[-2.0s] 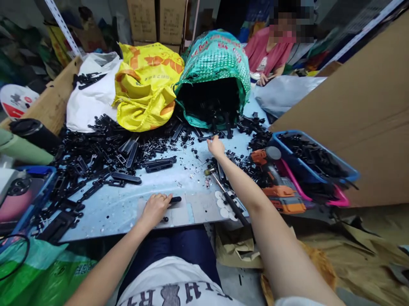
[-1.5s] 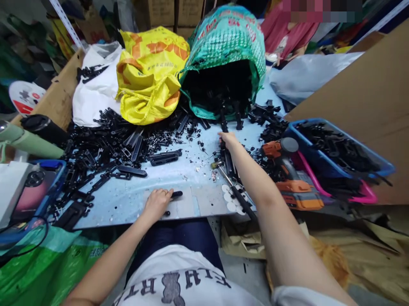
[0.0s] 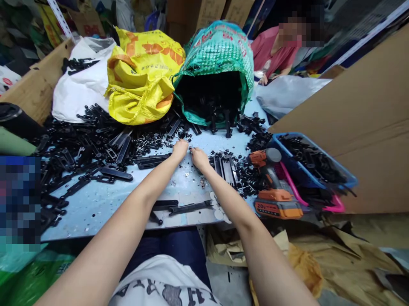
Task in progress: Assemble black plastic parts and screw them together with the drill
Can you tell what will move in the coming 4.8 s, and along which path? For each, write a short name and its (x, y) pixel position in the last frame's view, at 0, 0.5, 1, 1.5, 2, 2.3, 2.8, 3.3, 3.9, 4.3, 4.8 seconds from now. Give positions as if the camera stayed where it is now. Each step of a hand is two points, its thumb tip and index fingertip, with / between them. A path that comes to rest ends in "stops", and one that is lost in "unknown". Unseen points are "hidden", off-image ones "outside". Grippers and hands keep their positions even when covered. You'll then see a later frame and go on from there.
black plastic stand base: (165, 204) (159, 204) (160, 204) (169, 204) (166, 206) (166, 206) (183, 291) (164, 175) (156, 174) stops
black plastic forked strip: (190, 207) (190, 207) (190, 207) (180, 209) (180, 210) (179, 209) (199, 298) hidden hidden hidden hidden
black plastic stand base: hidden hidden hidden hidden hidden hidden hidden hidden hidden (168, 200) (160, 195)
short black plastic link: hidden hidden hidden hidden hidden hidden hidden hidden (86, 153) (148, 195) (153, 195)
left hand: (185, 145)/(186, 143) (139, 201)/(138, 194) (142, 211)/(146, 204) (167, 215)/(169, 199) (164, 199)/(156, 203) (161, 199)/(155, 204) (152, 298)/(172, 267) (165, 181)/(162, 168) (92, 156)/(88, 151) (147, 196)/(151, 183) (150, 200)/(152, 185)
right hand: (192, 154)/(191, 153) (179, 200)/(177, 200) (176, 207)/(173, 202) (180, 213)/(177, 200) (173, 220)/(184, 205) (169, 221)/(176, 204) (198, 282)/(178, 262) (191, 132)/(195, 130) (182, 188)/(170, 177) (166, 191)/(163, 178) (160, 203)/(158, 182)

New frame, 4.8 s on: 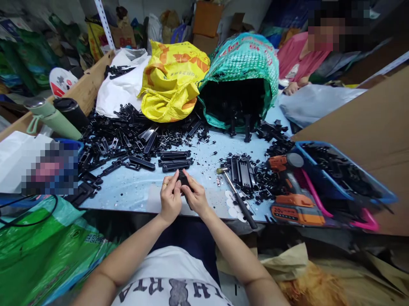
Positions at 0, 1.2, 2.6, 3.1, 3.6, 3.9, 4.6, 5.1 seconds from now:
black plastic stand base: (184, 180) (180, 189) (180, 189) (180, 189) (180, 189) (181, 190) (187, 192) (204, 251)
short black plastic link: (179, 178) (174, 196) (174, 196) (174, 196) (174, 196) (174, 196) hidden hidden
black plastic forked strip: hidden (209, 160) (198, 199) (204, 197) (204, 197) (204, 197) (200, 198) (218, 258)
left hand: (177, 181)/(178, 170) (182, 172)/(182, 166) (188, 157)/(188, 148) (181, 147)/(180, 146) (165, 183)/(166, 183) (166, 186)/(170, 182) (183, 198)/(185, 186) (182, 230)/(195, 235)
right hand: (184, 186)/(183, 169) (214, 155)/(222, 147) (201, 201)/(204, 195) (216, 142)/(213, 139) (202, 165)/(202, 165) (197, 184)/(198, 184) (195, 197)/(194, 190) (203, 227)/(200, 226)

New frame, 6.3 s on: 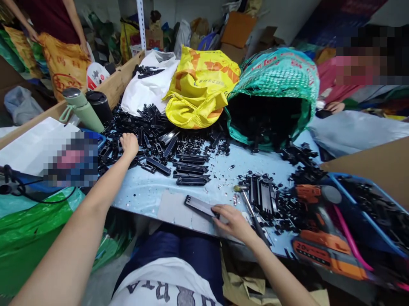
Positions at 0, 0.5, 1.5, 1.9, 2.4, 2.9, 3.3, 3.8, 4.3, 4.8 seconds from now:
black plastic stand base: (201, 208) (196, 196) (190, 205) (190, 205) (188, 202) (179, 204) (177, 207) (178, 206) (191, 205) (191, 205)
short black plastic link: hidden (186, 189) (182, 204) (183, 205) hidden hidden hidden hidden (182, 210) (182, 210)
black plastic forked strip: hidden hidden hidden (221, 134) (232, 152) (206, 220) (202, 220) (201, 220) (209, 217) (220, 218)
left hand: (136, 140)/(133, 138) (188, 194)/(190, 182) (184, 210)/(181, 193) (180, 211)/(183, 197) (198, 213)/(203, 209) (200, 216)/(201, 203) (197, 223)/(196, 209) (199, 227)/(195, 211) (202, 187)/(202, 178) (197, 154)/(198, 153)
right hand: (216, 216)/(212, 206) (200, 187)/(194, 177) (225, 144)/(229, 140) (218, 137)/(229, 136) (232, 162)/(232, 154) (209, 227)/(212, 222) (205, 224)/(207, 217) (206, 225)/(211, 220) (212, 221)/(215, 216) (238, 159)/(238, 156)

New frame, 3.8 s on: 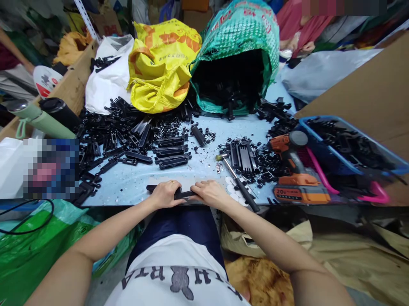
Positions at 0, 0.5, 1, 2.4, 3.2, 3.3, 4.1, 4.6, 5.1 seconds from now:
black plastic stand base: (173, 163) (181, 160) (173, 161) stops
black plastic stand base: (163, 189) (175, 184) (175, 184) (182, 186) (199, 248) (194, 245) (169, 171) stops
black plastic forked strip: (185, 195) (194, 190) (204, 188) (203, 189) (214, 257) (210, 252) hidden hidden hidden
black plastic stand base: hidden hidden hidden hidden hidden hidden hidden (187, 109) (198, 157)
left hand: (185, 201)/(180, 188) (180, 165)/(180, 157) (170, 136)/(171, 134) (181, 195)/(178, 178) (168, 258)/(194, 238) (176, 250)/(196, 219) (153, 162)/(151, 152) (128, 143)/(124, 141) (113, 141)/(106, 142)
right hand: (190, 197)/(196, 192) (196, 193)/(200, 187) (213, 130)/(214, 127) (191, 189)/(187, 183) (176, 230)/(185, 225) (179, 208)/(181, 205) (186, 124)/(189, 119) (184, 116)/(188, 112) (191, 167)/(189, 159)

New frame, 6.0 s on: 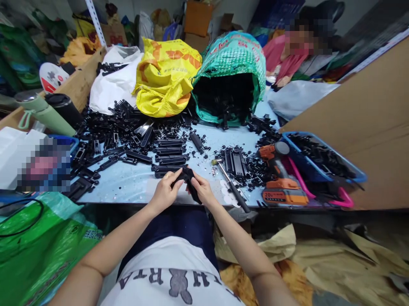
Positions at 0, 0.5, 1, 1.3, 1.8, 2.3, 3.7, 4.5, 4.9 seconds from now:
black plastic stand base: (192, 185) (193, 179) (186, 181) (183, 188) (182, 192) (182, 192) (182, 192) (183, 194) (172, 190)
short black plastic link: (177, 179) (183, 176) (174, 185) (170, 190) (170, 197) stops
black plastic forked strip: hidden hidden hidden hidden hidden (267, 135) (207, 201) (207, 197) (192, 202)
left hand: (181, 182)/(184, 171) (181, 181)/(184, 169) (178, 175)/(181, 165) (172, 189)/(167, 177) (167, 191)/(170, 183) (169, 191)/(171, 183) (70, 88)/(22, 74) (186, 200)/(190, 193) (182, 195)/(182, 187)
right hand: (191, 179)/(186, 168) (190, 183)/(185, 168) (184, 182)/(183, 167) (204, 155)/(206, 146) (271, 132)/(275, 132) (257, 128)/(266, 135) (213, 186)/(211, 184) (216, 192)/(206, 190) (200, 202)/(200, 199)

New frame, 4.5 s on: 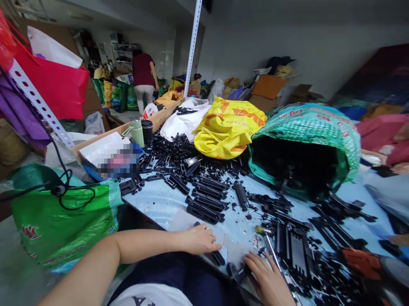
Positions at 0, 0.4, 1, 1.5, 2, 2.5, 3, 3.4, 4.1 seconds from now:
black plastic stand base: (211, 247) (200, 234) (201, 231) (204, 233) (202, 233) (216, 239) (216, 239) (214, 239) (214, 242)
black plastic forked strip: (243, 270) (224, 264) (227, 258) (235, 258) (238, 252) (249, 266) (249, 266) (249, 266) (235, 256)
left hand: (212, 257)/(219, 251) (209, 248)/(212, 238) (210, 241)/(216, 234) (219, 267)/(216, 241) (216, 260)/(212, 241) (242, 205)/(242, 208) (197, 217)/(195, 220) (200, 226)/(199, 225) (221, 262)/(223, 247)
right hand: (255, 274)/(240, 261) (230, 272)/(229, 268) (226, 266)/(230, 264) (225, 266)/(232, 267) (226, 260)/(232, 260) (247, 250)/(247, 246) (242, 223)/(240, 220) (232, 247)/(229, 243) (227, 267)/(228, 249)

